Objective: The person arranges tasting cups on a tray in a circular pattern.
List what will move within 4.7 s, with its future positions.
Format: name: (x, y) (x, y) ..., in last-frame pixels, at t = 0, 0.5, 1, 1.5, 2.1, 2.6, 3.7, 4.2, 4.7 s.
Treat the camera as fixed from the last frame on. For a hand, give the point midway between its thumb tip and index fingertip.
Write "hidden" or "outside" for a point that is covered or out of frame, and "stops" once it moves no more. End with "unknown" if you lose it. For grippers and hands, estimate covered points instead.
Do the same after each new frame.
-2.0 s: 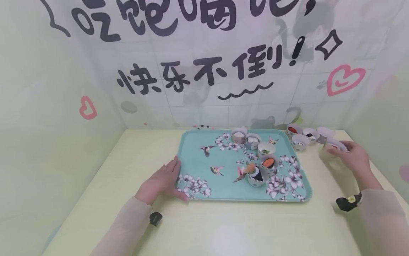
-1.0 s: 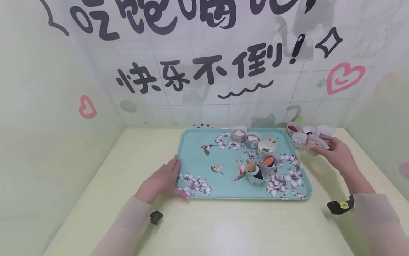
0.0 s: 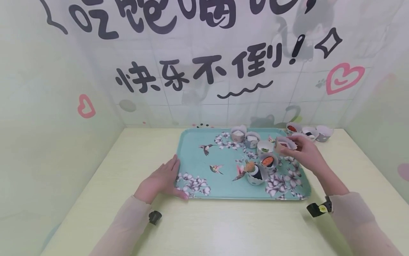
paper cup with square red-centered sushi: (285, 146) (265, 146) (247, 149) (233, 154) (236, 173) (239, 185) (240, 179) stops
right hand: (277, 144) (258, 142) (239, 147) (226, 151) (228, 172) (231, 183) (241, 178) (258, 160) (274, 147)

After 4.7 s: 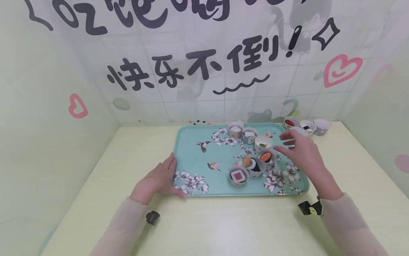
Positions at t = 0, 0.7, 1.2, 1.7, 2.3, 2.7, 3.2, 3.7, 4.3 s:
right hand: (271, 143) (289, 131) (297, 128) (298, 132) (295, 134) (294, 134) (294, 135) (296, 132) (290, 130)

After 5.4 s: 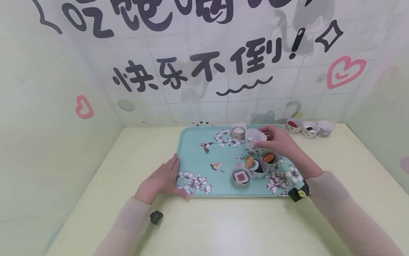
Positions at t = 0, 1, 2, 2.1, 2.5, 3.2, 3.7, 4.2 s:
paper cup with round white sushi: (255, 139) (225, 160) (222, 168) stops
right hand: (250, 137) (219, 159) (221, 157) (222, 155) (231, 151) (254, 144) (269, 142) (287, 135)

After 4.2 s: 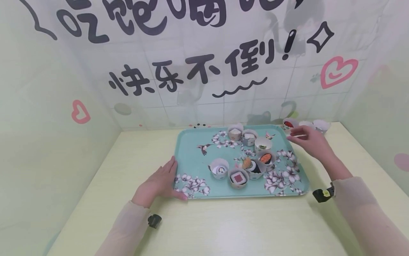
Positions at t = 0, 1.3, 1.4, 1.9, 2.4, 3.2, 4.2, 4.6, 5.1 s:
paper cup with seaweed-strip rice ball: (305, 126) (306, 128) (306, 128) (305, 129) (308, 133) (310, 135) (303, 128) (294, 127) (280, 126)

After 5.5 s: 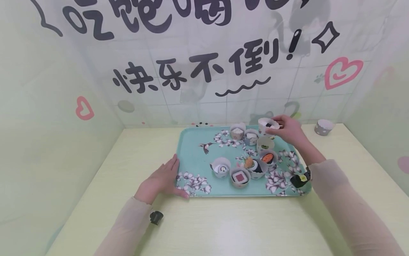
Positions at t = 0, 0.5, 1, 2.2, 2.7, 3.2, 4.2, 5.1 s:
paper cup with seaweed-strip rice ball: (268, 127) (251, 129) (236, 135) (221, 152) (214, 154) stops
right hand: (263, 125) (246, 127) (230, 133) (217, 149) (214, 150) (216, 145) (235, 138) (259, 122)

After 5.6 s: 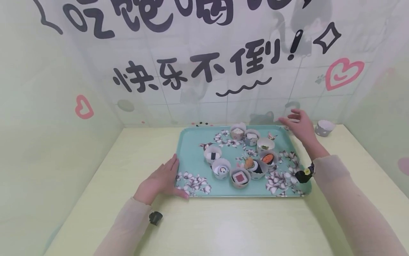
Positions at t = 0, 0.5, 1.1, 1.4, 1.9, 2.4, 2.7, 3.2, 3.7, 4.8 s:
paper cup with red roe sushi: (293, 126) (293, 126) (292, 127) (292, 127) (292, 126) (293, 126) (292, 124) (287, 125) (275, 124) (236, 131)
right hand: (280, 113) (290, 113) (290, 122) (290, 125) (288, 125) (289, 123) (288, 121) (282, 122) (270, 121) (229, 127)

